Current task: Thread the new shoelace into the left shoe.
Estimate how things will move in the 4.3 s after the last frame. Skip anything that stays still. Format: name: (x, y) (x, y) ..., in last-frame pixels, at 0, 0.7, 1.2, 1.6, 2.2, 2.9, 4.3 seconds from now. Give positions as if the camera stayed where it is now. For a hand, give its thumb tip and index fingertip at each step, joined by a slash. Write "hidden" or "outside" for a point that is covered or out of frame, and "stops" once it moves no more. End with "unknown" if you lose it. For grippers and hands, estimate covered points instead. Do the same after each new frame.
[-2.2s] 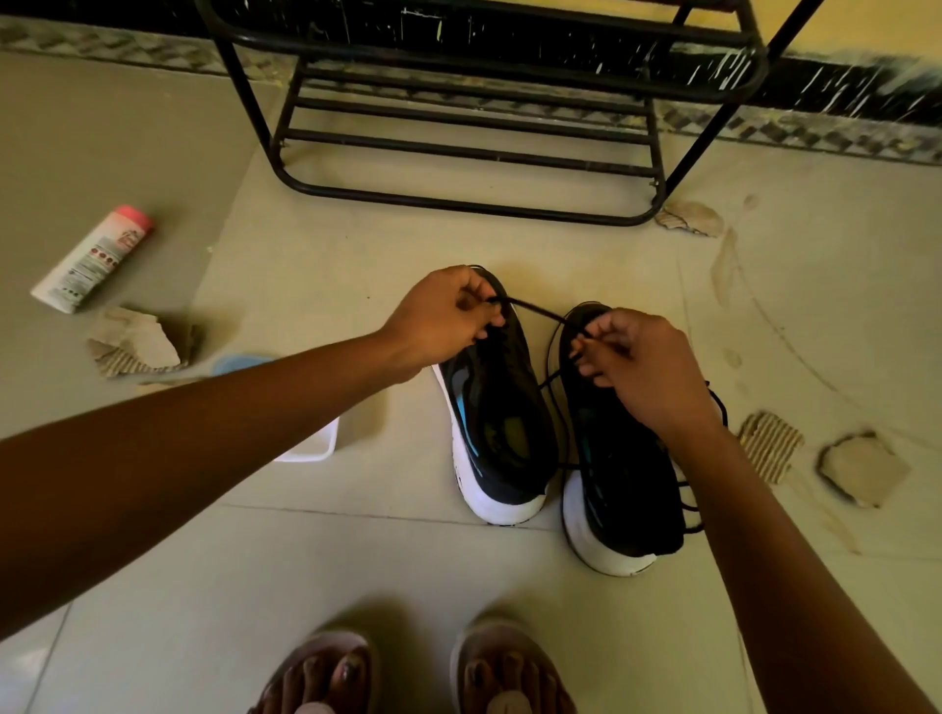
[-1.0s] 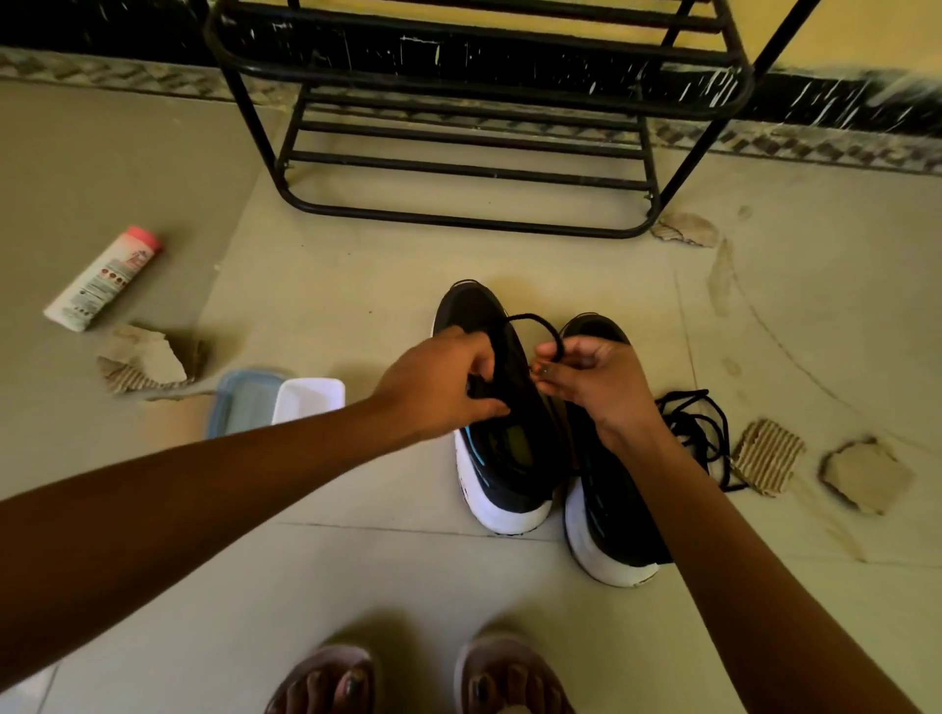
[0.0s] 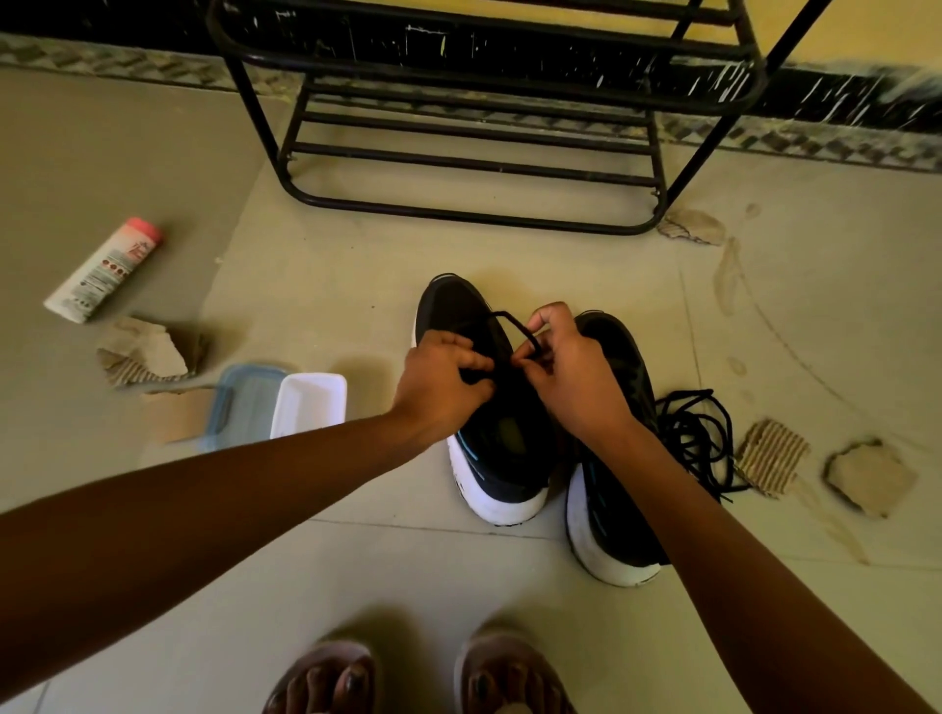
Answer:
black shoelace: (518, 327) (516, 342) (513, 329) (519, 337) (387, 351) (427, 454) (457, 308)
left hand: (488, 381)/(488, 355) (490, 383)/(494, 365) (487, 376)/(487, 368) (480, 375)/(485, 375) (290, 258)/(300, 263) (498, 380)/(480, 374) (444, 234)/(454, 223)
right hand: (521, 358)/(525, 329) (518, 361)/(512, 337) (504, 366)/(516, 329) (494, 415)/(513, 361) (511, 413)/(528, 374) (513, 412)/(531, 374) (506, 405)/(531, 376)

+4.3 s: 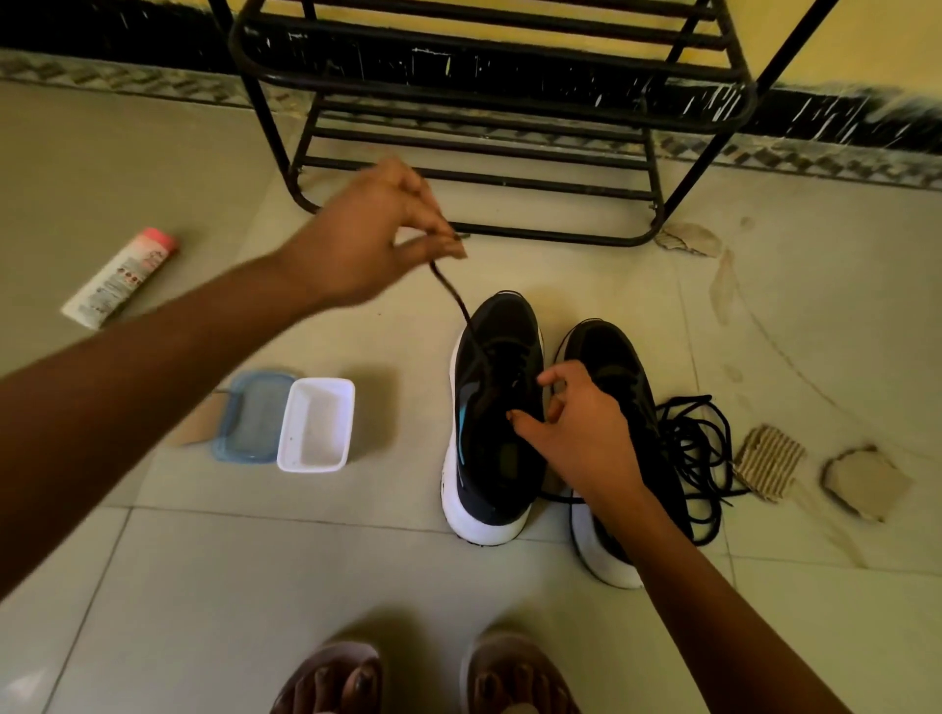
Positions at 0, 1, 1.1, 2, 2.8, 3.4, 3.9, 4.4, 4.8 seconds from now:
black shoelace: (465, 314) (497, 387) (496, 388) (496, 390) (499, 388) (497, 390) (555, 394) (611, 349) (619, 393)
left hand: (453, 243)/(463, 233) (482, 383)/(495, 378) (485, 381)/(497, 375) (483, 385)/(490, 383) (490, 376)/(496, 368) (495, 399)/(481, 385) (477, 423)/(453, 452) (483, 421)/(462, 454) (483, 419)/(468, 449)
right hand: (511, 408)/(535, 381) (490, 398)/(491, 396) (490, 399)/(491, 397) (490, 397)/(492, 395) (499, 394)/(491, 392) (500, 399)/(494, 402) (626, 397)/(625, 404) (705, 309)/(709, 314) (745, 333)/(780, 347)

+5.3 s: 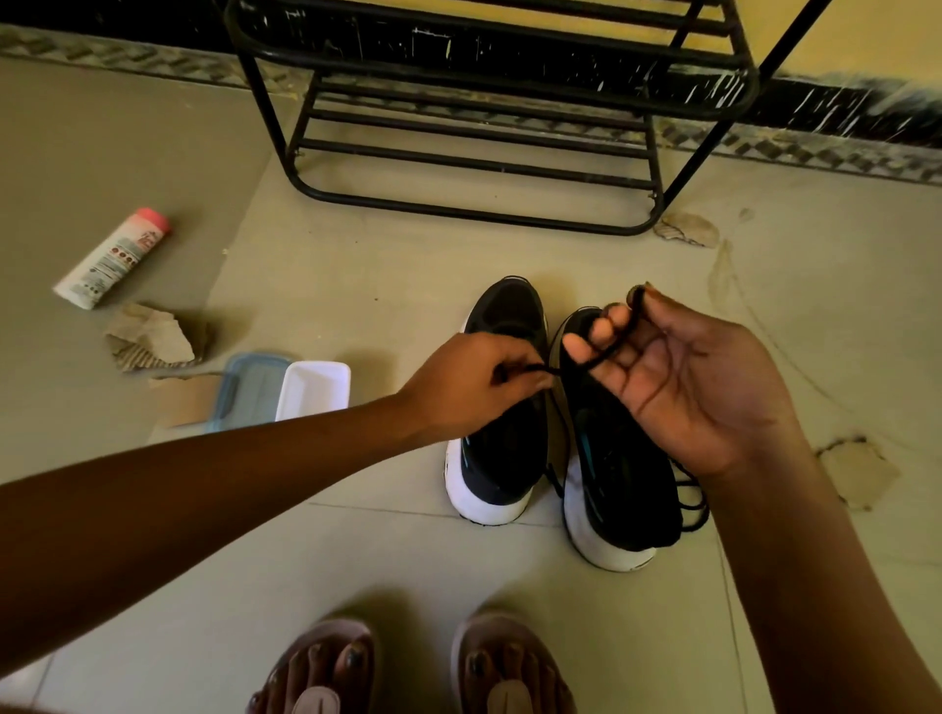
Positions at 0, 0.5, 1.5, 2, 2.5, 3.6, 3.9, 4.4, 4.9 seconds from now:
black shoelace: (567, 369) (456, 307) (562, 378) (554, 358) (565, 322) (562, 317) (562, 320) (561, 321) (548, 368)
left hand: (545, 374)/(545, 373) (480, 307)/(487, 350) (506, 398)/(502, 402) (508, 393)/(501, 397) (504, 394)/(514, 388) (496, 398)/(510, 377) (498, 393)/(510, 377) (506, 387)/(514, 376) (507, 388)/(511, 374)
right hand: (634, 293)/(629, 298) (541, 458)/(541, 456) (589, 344)/(587, 343) (546, 379)/(564, 359) (573, 347)/(580, 337) (544, 376)/(561, 361) (539, 367)/(560, 359) (524, 371)/(548, 360) (519, 372)/(539, 371)

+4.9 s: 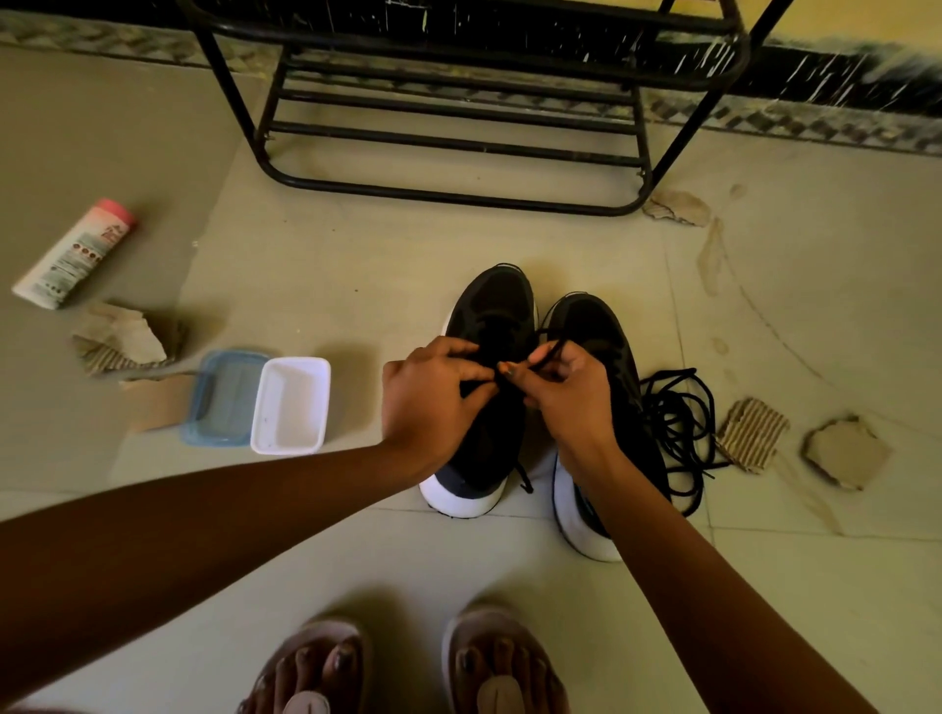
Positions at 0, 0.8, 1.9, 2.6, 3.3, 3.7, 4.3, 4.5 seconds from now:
black sneaker with white sole: (492, 406) (493, 411) (490, 406) (493, 408) (497, 391) (476, 382) (477, 403) (480, 408)
black shoelace: (533, 358) (522, 358) (516, 368) (514, 367) (490, 377) (454, 481) (544, 360) (523, 355)
left hand: (491, 379)/(496, 365) (487, 389)/(485, 382) (484, 385)/(484, 378) (497, 377)/(494, 373) (486, 349)/(473, 370) (480, 461)/(456, 470) (475, 376)/(487, 333) (506, 376)/(500, 348)
right hand: (504, 362)/(523, 361) (503, 409)/(516, 357) (507, 403)/(506, 385) (508, 398)/(507, 382) (524, 387)/(532, 375) (512, 393)/(523, 374) (529, 348)/(511, 348) (517, 344)/(501, 346)

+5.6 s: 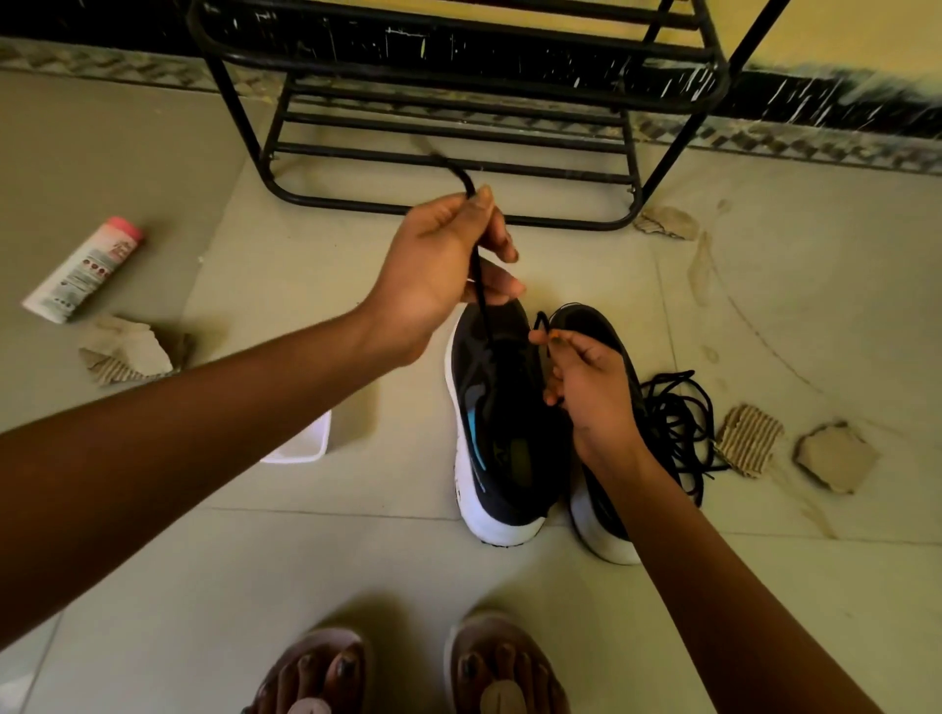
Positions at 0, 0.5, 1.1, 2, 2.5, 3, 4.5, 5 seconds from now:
black sneaker with white sole: (502, 417) (503, 421) (501, 424) (501, 424) (501, 424) (501, 424) (476, 423) (469, 417)
black shoelace: (484, 312) (471, 394) (528, 344) (499, 387) (505, 393) (498, 400) (489, 377) (474, 364)
left hand: (481, 193)/(506, 241) (451, 306)/(454, 351) (511, 310)/(536, 334) (387, 354)/(397, 366) (488, 396)/(493, 382) (472, 361)/(472, 390) (513, 403)/(489, 394) (449, 378)/(453, 338)
right hand: (553, 334)/(528, 335) (583, 345)/(561, 347) (517, 344)/(512, 359) (592, 396)/(607, 406) (513, 439)/(526, 409) (523, 419)/(522, 414) (495, 368)/(508, 361) (494, 365)/(509, 364)

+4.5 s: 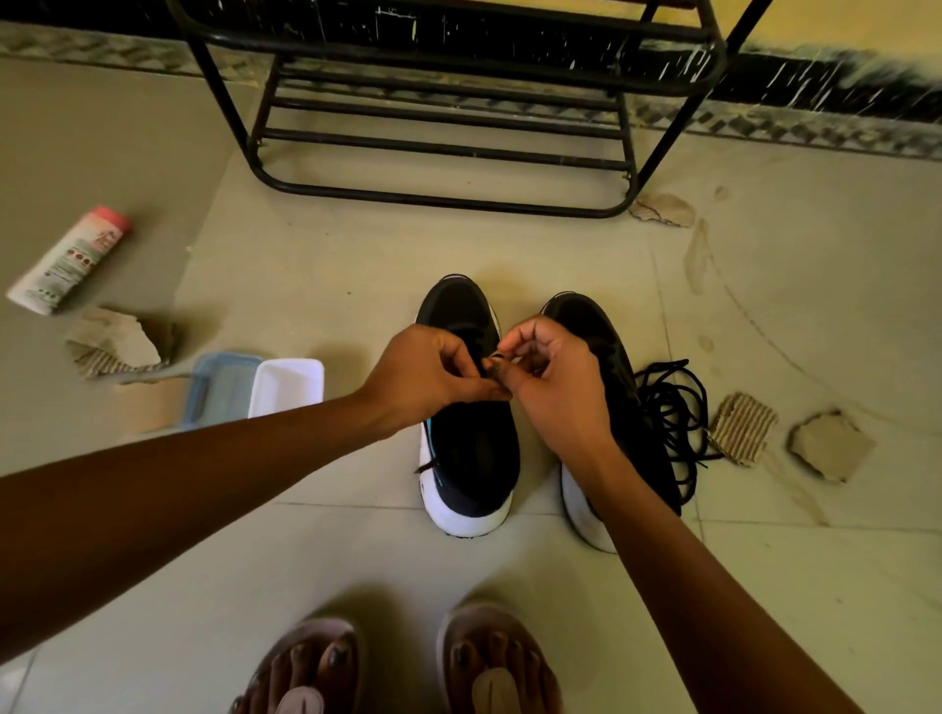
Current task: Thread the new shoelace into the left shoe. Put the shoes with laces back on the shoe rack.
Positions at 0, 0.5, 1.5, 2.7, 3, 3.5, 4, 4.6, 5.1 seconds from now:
black sneaker with white sole: (467, 414) (460, 407) (461, 398) (463, 409) (460, 408) (450, 378) outside outside outside
black sneaker with white sole: (624, 420) (624, 420) (624, 420) (564, 411) (561, 410) (570, 375) hidden hidden outside
black shoelace: (480, 367) (465, 354) (460, 356) (463, 360) (460, 357) (450, 314) outside outside outside
left hand: (504, 393)/(480, 384) (439, 368)/(443, 328) (430, 400)/(425, 366) (455, 433)/(440, 388) (455, 444)/(437, 381) (434, 399)/(434, 345) outside outside outside
right hand: (486, 357)/(498, 350) (485, 355)/(500, 353) (495, 391)/(498, 338) (591, 435)/(591, 394) (578, 443)/(592, 407) (591, 410)/(589, 384) (890, 73)/(816, 21) outside outside

